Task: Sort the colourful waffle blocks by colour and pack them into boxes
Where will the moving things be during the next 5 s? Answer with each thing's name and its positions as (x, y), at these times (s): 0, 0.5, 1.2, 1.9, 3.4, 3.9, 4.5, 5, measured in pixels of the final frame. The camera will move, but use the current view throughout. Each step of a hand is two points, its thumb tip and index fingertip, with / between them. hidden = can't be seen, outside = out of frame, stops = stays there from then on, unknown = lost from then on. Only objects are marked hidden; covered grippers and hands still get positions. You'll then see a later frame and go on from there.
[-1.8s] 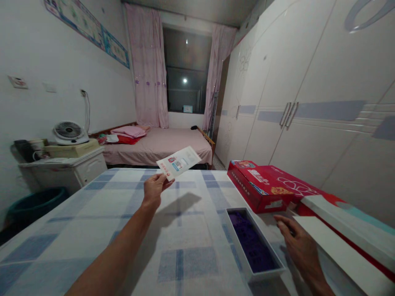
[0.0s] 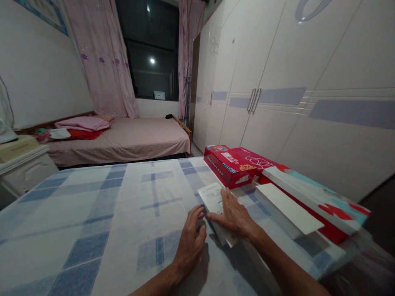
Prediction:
printed white card: (217, 210) (240, 206) (256, 204) (255, 201) hidden hidden hidden (263, 206)
small white box: (217, 226) (235, 219) (245, 211) (245, 207) hidden hidden hidden (252, 214)
left hand: (204, 226)/(205, 208) (203, 223)/(204, 209) (204, 225)/(207, 213) (205, 226)/(209, 216) unknown
right hand: (210, 215)/(222, 191) (237, 211)/(243, 192) (247, 214)/(258, 198) (255, 214)/(255, 199) (205, 200)/(203, 195) stops

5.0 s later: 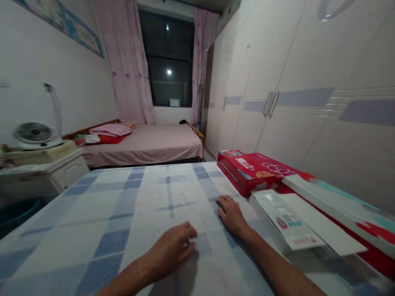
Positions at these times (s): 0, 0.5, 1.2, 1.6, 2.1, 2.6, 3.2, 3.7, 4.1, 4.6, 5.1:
printed white card: (286, 219) (286, 219) (276, 213) (269, 213) (261, 217) (258, 218) (253, 227) (251, 220) (193, 200) (180, 190) (192, 210)
small white box: (272, 228) (272, 228) (264, 220) (261, 221) (254, 226) (251, 228) (251, 240) (244, 227) (188, 216) (140, 210) hidden
left hand: (194, 244)/(199, 244) (161, 217)/(162, 217) (160, 217)/(162, 217) (160, 217)/(162, 217) (161, 217)/(162, 217) (160, 217)/(162, 217) (160, 218)/(162, 218) (160, 218)/(162, 217) (171, 216)/(178, 212) (125, 203)/(144, 199) unknown
right hand: (221, 207)/(215, 202) (221, 208)/(216, 200) (271, 222)/(277, 205) (271, 226)/(274, 208) (267, 232)/(264, 209) (263, 234)/(267, 212) (260, 250)/(263, 223) (260, 239)/(262, 215) (200, 219)/(204, 195) (180, 205)/(188, 192) (199, 222)/(204, 204)

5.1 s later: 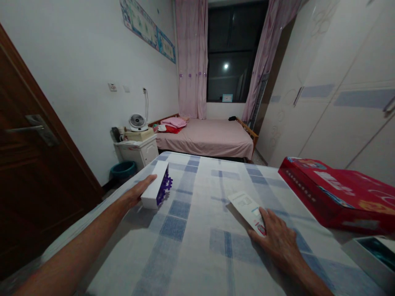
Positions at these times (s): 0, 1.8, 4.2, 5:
printed white card: (248, 212) (221, 198) (196, 160) (196, 160)
small white box: hidden (220, 212) (196, 170) (196, 170)
plain white card: (389, 242) hidden (334, 244) (241, 190)
small white box: (373, 261) hidden (322, 258) (175, 180)
teal waffle blocks: (380, 251) (380, 251) hidden (183, 182)
right hand: (255, 227)/(261, 210) (231, 200)/(233, 193) (324, 255)/(333, 234) (242, 208)/(249, 199)

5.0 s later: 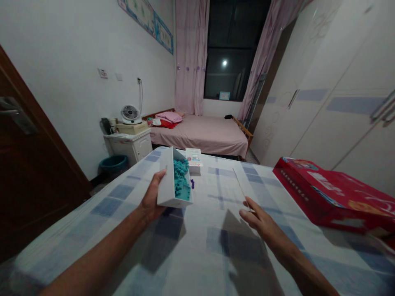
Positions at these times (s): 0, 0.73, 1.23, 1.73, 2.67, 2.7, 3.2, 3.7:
plain white card: (241, 189) (236, 206) (239, 201) (230, 199) (211, 177) (209, 178) (211, 196) (225, 161)
small white box: (173, 178) (173, 185) (175, 172) (181, 174) (192, 187) (193, 190) (213, 225) (224, 173)
teal waffle blocks: (181, 179) (186, 190) (165, 199) stops
left hand: (168, 172)/(178, 173) (178, 181)/(169, 171) (178, 172)/(166, 155) (182, 175)/(172, 162) (184, 177)/(195, 175) (190, 179)/(199, 177) (201, 188)/(205, 183) (223, 230)/(229, 209)
right hand: (241, 207)/(246, 198) (236, 223)/(244, 206) (239, 217)/(245, 204) (230, 216)/(235, 202) (209, 194)/(221, 179) (208, 193)/(220, 179) (226, 200)/(225, 190) (226, 165)/(224, 170)

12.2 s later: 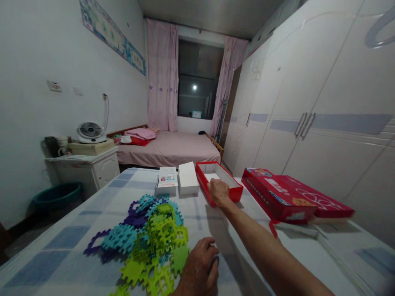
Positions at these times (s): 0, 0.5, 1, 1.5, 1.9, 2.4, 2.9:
red shoebox base: (218, 182) (228, 189) stops
white and light blue shoebox lid: (315, 259) (315, 259) (315, 259) (285, 213) (221, 169) (218, 174) (218, 174)
right hand: (210, 182)/(212, 185) (296, 285)/(285, 259) unknown

